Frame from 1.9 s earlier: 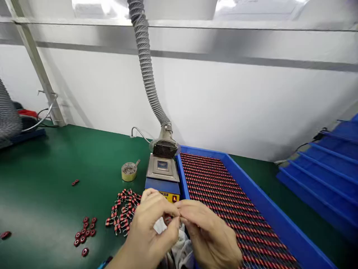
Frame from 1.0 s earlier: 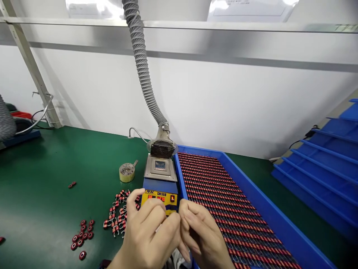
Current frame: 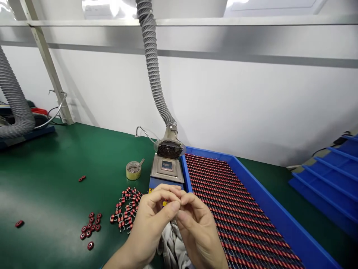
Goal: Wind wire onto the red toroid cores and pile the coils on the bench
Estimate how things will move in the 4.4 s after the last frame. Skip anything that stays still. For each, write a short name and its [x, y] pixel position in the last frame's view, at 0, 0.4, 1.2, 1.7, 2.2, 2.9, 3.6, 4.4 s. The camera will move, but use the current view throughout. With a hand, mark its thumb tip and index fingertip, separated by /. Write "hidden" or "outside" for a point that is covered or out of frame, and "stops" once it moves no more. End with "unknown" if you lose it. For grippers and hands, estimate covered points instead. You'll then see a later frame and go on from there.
red wire-wound toroid core: [177, 217] [169, 212] [172, 211] [179, 208] [170, 210] [167, 213] [171, 210] [175, 207]
left hand: [180, 200]/[181, 207] [169, 195]/[169, 203] [171, 192]/[169, 200] [179, 209]/[181, 210] [172, 204]/[174, 195] [171, 200]/[169, 202] [150, 183]/[154, 188] [158, 191]/[164, 200]
right hand: [178, 210]/[182, 206] [175, 209]/[176, 206] [177, 208]/[177, 203] [184, 201]/[184, 200] [174, 204]/[181, 208] [174, 208]/[180, 209] stops

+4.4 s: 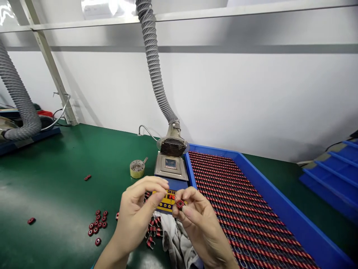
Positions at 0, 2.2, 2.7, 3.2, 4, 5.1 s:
red wire-wound toroid core: [180, 204] [73, 194] [80, 182] stops
red wire-wound toroid core: [98, 212] [98, 212] [98, 212] [103, 210] [225, 219] [199, 208]
left hand: [163, 188]/[168, 197] [87, 189]/[84, 187] [101, 209]/[102, 205] [104, 208]/[104, 204] [202, 204]/[191, 199] [206, 214]/[194, 207]

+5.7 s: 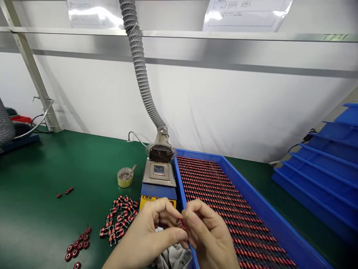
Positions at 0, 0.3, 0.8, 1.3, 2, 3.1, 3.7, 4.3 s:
red wire-wound toroid core: [182, 225] [176, 217] [179, 219] [179, 222] [181, 220] [178, 222] [178, 222] [180, 220]
left hand: [195, 232]/[179, 222] [188, 221]/[176, 216] [186, 222]/[180, 219] [183, 220]/[178, 219] [182, 216]/[180, 219] [185, 228]/[184, 219] [188, 230]/[179, 218] [183, 217]/[185, 219]
right hand: [189, 205]/[185, 219] [182, 212]/[179, 218] [180, 214]/[179, 228] [182, 214]/[181, 229] [185, 212]/[185, 226] [183, 218]/[182, 235] [181, 219]/[179, 229] [186, 215]/[184, 229]

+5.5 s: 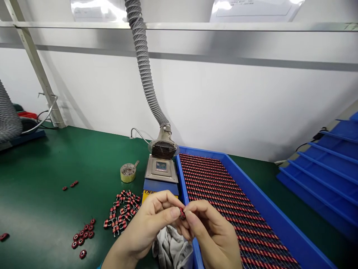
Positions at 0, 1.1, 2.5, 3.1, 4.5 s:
red wire-wound toroid core: [182, 214] [177, 208] [184, 215] [178, 211] [181, 216]
left hand: [185, 208]/[185, 212] [182, 212]/[181, 207] [185, 210]/[184, 211] [183, 216]/[181, 212] [172, 207]/[179, 221]
right hand: [188, 209]/[182, 216] [181, 210]/[182, 229] [188, 208]/[185, 216] [183, 212]/[178, 214] [187, 216]/[186, 210]

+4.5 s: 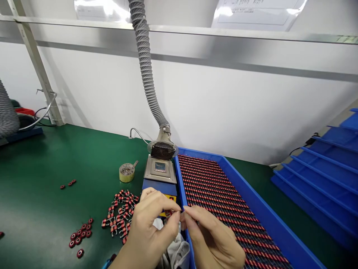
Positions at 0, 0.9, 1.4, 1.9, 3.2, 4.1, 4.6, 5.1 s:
right hand: [186, 215]/[186, 209] [182, 216]/[179, 212] [182, 212]/[181, 212] [186, 205]/[182, 220] [182, 213]/[179, 213] [188, 213]/[181, 224] [183, 214]/[182, 214] [195, 204]/[193, 229]

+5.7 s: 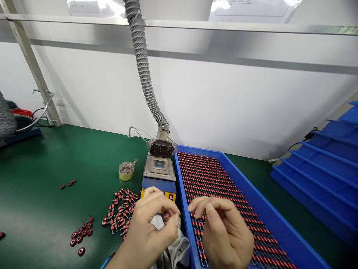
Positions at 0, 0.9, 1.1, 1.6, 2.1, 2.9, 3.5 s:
red wire-wound toroid core: [176, 217] [171, 204] [175, 203] [168, 212] [169, 208] [167, 211] [168, 208]
left hand: [171, 209]/[178, 224] [158, 192]/[159, 194] [173, 215]/[181, 201] [157, 185]/[157, 191] [169, 196]/[166, 201] [149, 183]/[150, 187] [165, 197]/[172, 207]
right hand: [205, 204]/[197, 215] [174, 202]/[173, 198] [178, 200]/[178, 194] [171, 209]/[171, 204] [173, 204]/[178, 205] [169, 207]/[177, 208] [167, 207]/[172, 196]

